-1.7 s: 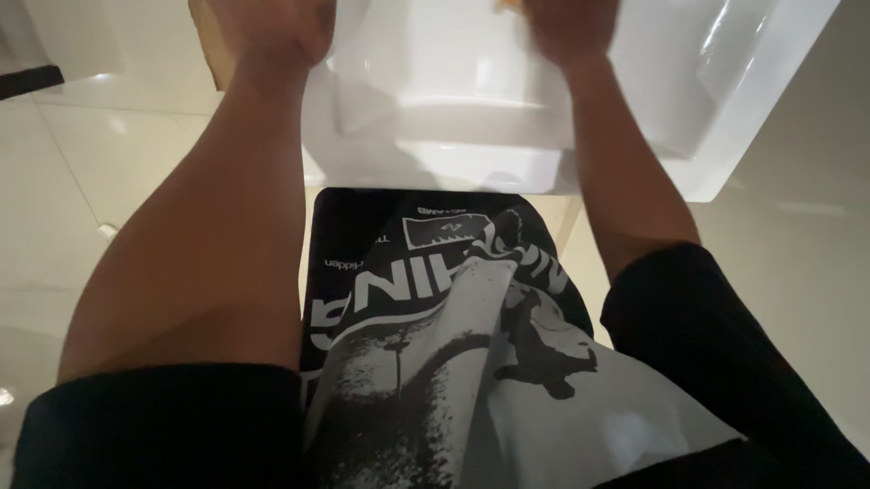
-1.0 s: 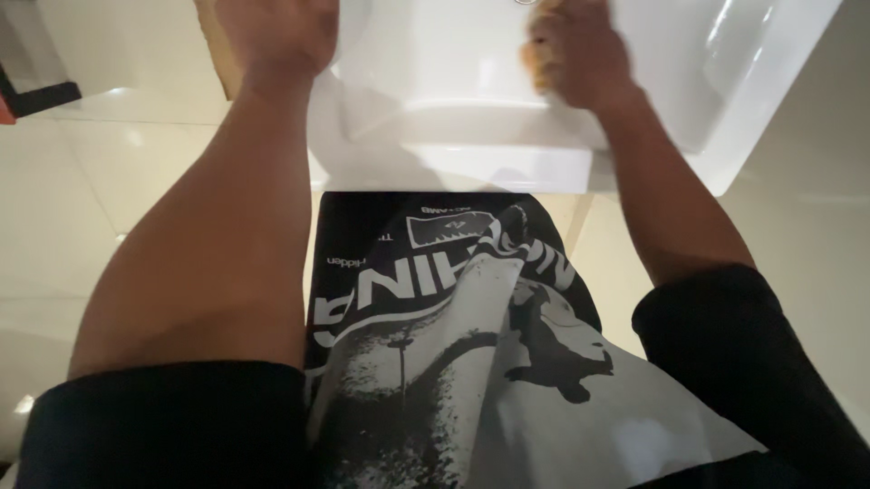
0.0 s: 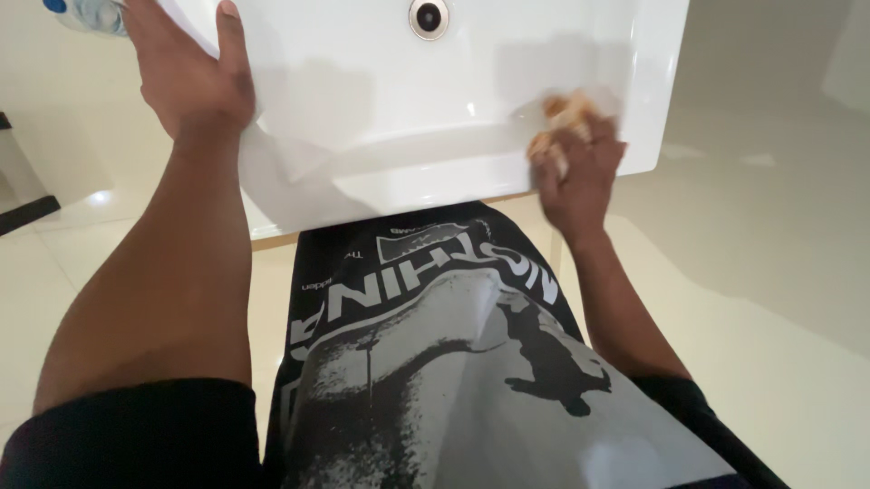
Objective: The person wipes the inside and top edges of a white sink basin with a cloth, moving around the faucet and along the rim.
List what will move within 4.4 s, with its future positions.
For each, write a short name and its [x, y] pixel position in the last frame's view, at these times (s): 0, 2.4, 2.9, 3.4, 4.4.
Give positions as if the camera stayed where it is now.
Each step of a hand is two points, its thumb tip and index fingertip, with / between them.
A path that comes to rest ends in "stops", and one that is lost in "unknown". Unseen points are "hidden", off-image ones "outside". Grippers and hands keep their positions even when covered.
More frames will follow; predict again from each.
light orange cloth: [564, 129] hidden hidden hidden [414, 89]
left hand: [230, 19]/outside [231, 8]/outside [222, 10]/outside [228, 14]/outside [208, 34]/[168, 29]

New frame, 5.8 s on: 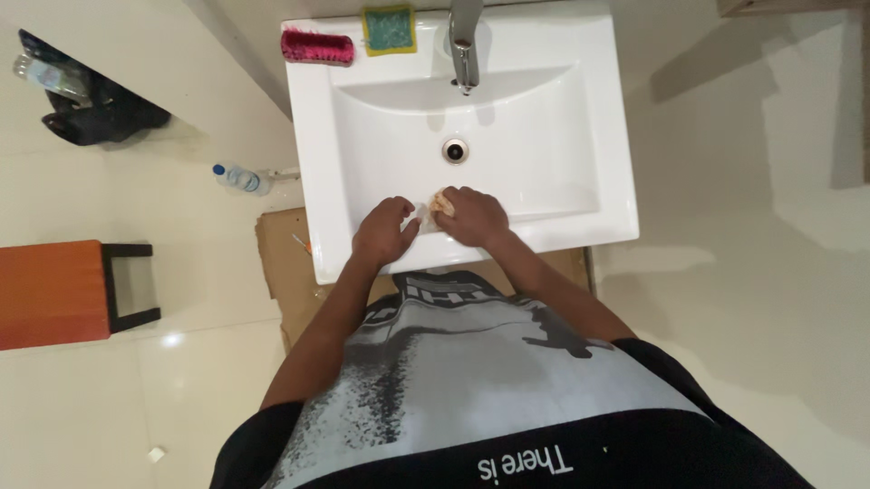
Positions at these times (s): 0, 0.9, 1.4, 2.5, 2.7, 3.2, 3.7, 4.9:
light orange cloth: [443, 205] [443, 213] [437, 211] [438, 196] [436, 194] [456, 161] [369, 124] [388, 229]
left hand: [416, 222]/[407, 211] [415, 233]/[408, 219] [419, 227]/[418, 217] [355, 173]/[335, 146] [351, 166]/[313, 131] [352, 171]/[318, 132] stops
right hand: [438, 219]/[448, 205] [438, 220]/[447, 206] [429, 218]/[439, 204] [450, 204]/[452, 189] [447, 214]/[442, 200] [457, 180]/[461, 156] [367, 131]/[360, 128] [384, 230]/[389, 213]

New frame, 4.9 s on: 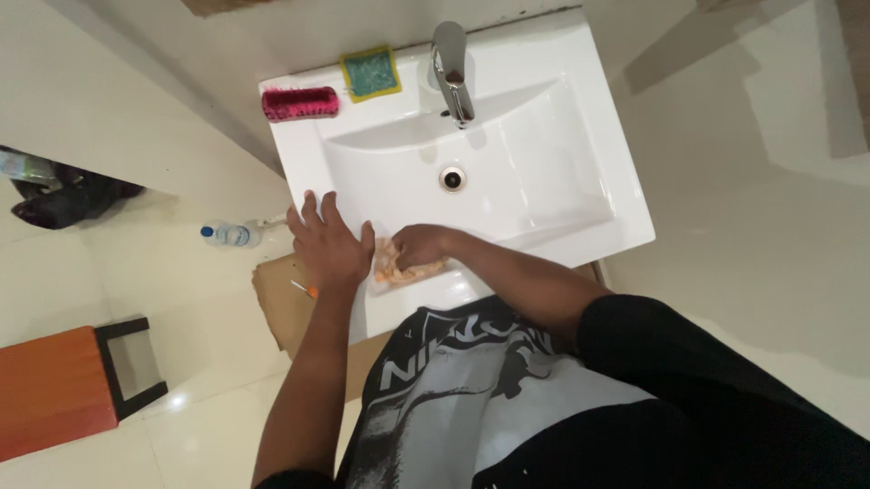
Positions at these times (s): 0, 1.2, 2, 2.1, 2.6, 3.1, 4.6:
light orange cloth: [404, 265] [598, 157] [514, 44] [504, 61] [567, 125] [601, 205] [445, 224]
right hand: [400, 268]/[401, 248] [581, 176]/[621, 136] [499, 53]/[539, 8] [493, 70]/[520, 21] [562, 153]/[572, 113] [588, 226]/[610, 203] [446, 254]/[461, 237]

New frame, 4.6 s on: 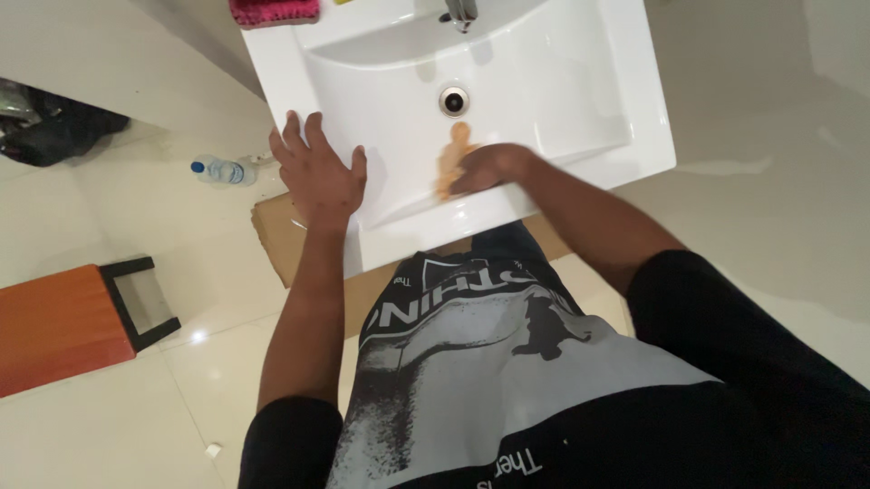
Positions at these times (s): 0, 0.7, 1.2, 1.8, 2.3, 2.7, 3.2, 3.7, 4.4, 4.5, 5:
light orange cloth: [453, 163] [456, 138] [503, 73] [335, 102] [343, 143] [420, 192] [480, 166] [330, 141] [416, 199] [460, 185] [464, 181]
left hand: [358, 155]/[313, 118] [360, 156]/[322, 119] [352, 158]/[316, 121] [351, 150]/[314, 118] [351, 140]/[285, 108] [342, 132]/[285, 104] [307, 166]/[283, 160] [277, 206]/[257, 182] [307, 181]/[278, 161] [317, 169]/[284, 160] [328, 161]/[287, 154]
right hand: [452, 195]/[469, 177] [447, 176]/[463, 145] [503, 99]/[515, 53] [341, 129]/[347, 83] [343, 121]/[353, 125] [412, 196]/[410, 196] [494, 173]/[484, 161] [323, 177]/[310, 131] [423, 198]/[419, 196] [471, 183]/[473, 184] [474, 184]/[474, 180]

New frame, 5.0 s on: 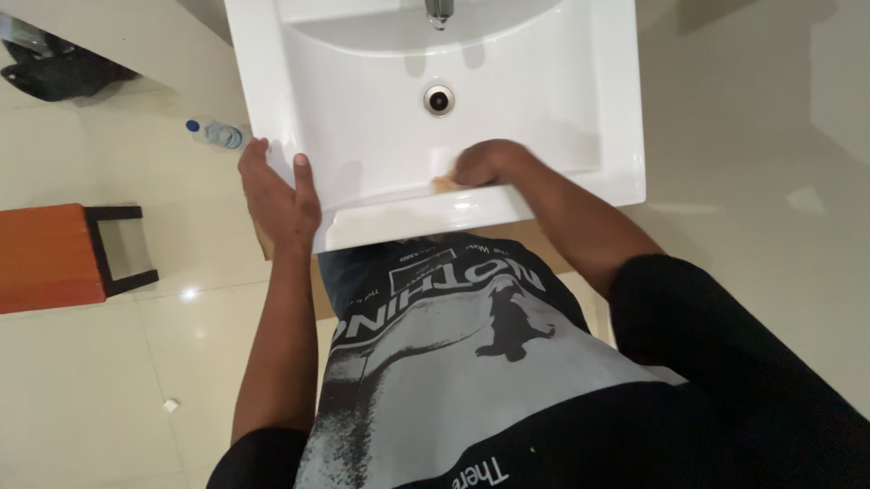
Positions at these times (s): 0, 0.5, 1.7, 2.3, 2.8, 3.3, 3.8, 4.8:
light orange cloth: [446, 182] [385, 193] [457, 86] [514, 125] [408, 98] [518, 67] [535, 3] [424, 50]
left hand: [301, 154]/[260, 141] [304, 160]/[271, 141] [316, 160]/[273, 146] [328, 169]/[289, 148] [342, 169]/[293, 148] [338, 161]/[296, 149] stops
right hand: [455, 186]/[457, 181] [391, 200]/[384, 190] [459, 108]/[451, 72] [511, 141]/[508, 112] [401, 124]/[387, 85] [508, 85]/[512, 43] [527, 5]/outside [426, 29]/[437, 31]

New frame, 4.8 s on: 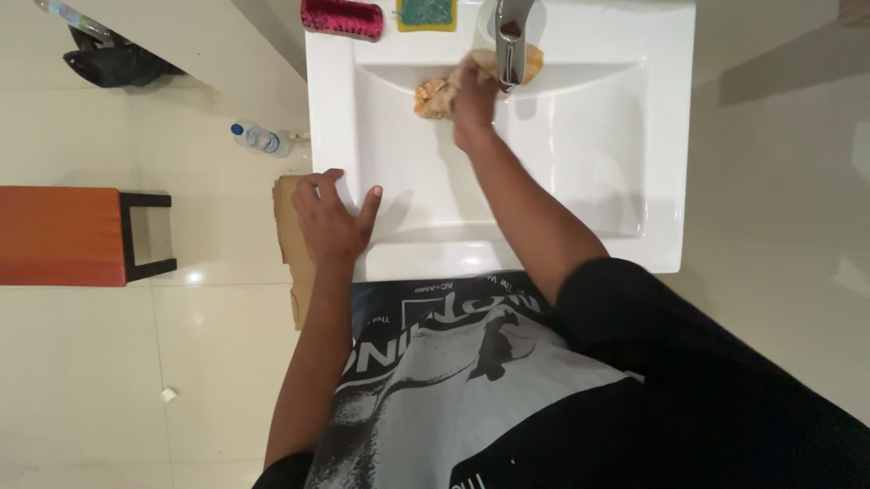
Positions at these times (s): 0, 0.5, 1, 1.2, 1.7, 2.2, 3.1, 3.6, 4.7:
light orange cloth: [465, 84] [592, 64] [429, 117] [455, 127] [531, 111] [451, 119] [487, 121] [462, 170] [424, 120]
right hand: [470, 66]/[480, 67] [587, 58]/[624, 42] [407, 148]/[407, 110] [432, 156]/[437, 120] [480, 129]/[504, 98] [443, 137]/[440, 115] [455, 122]/[450, 106] [459, 193]/[445, 185] [428, 120]/[424, 101]

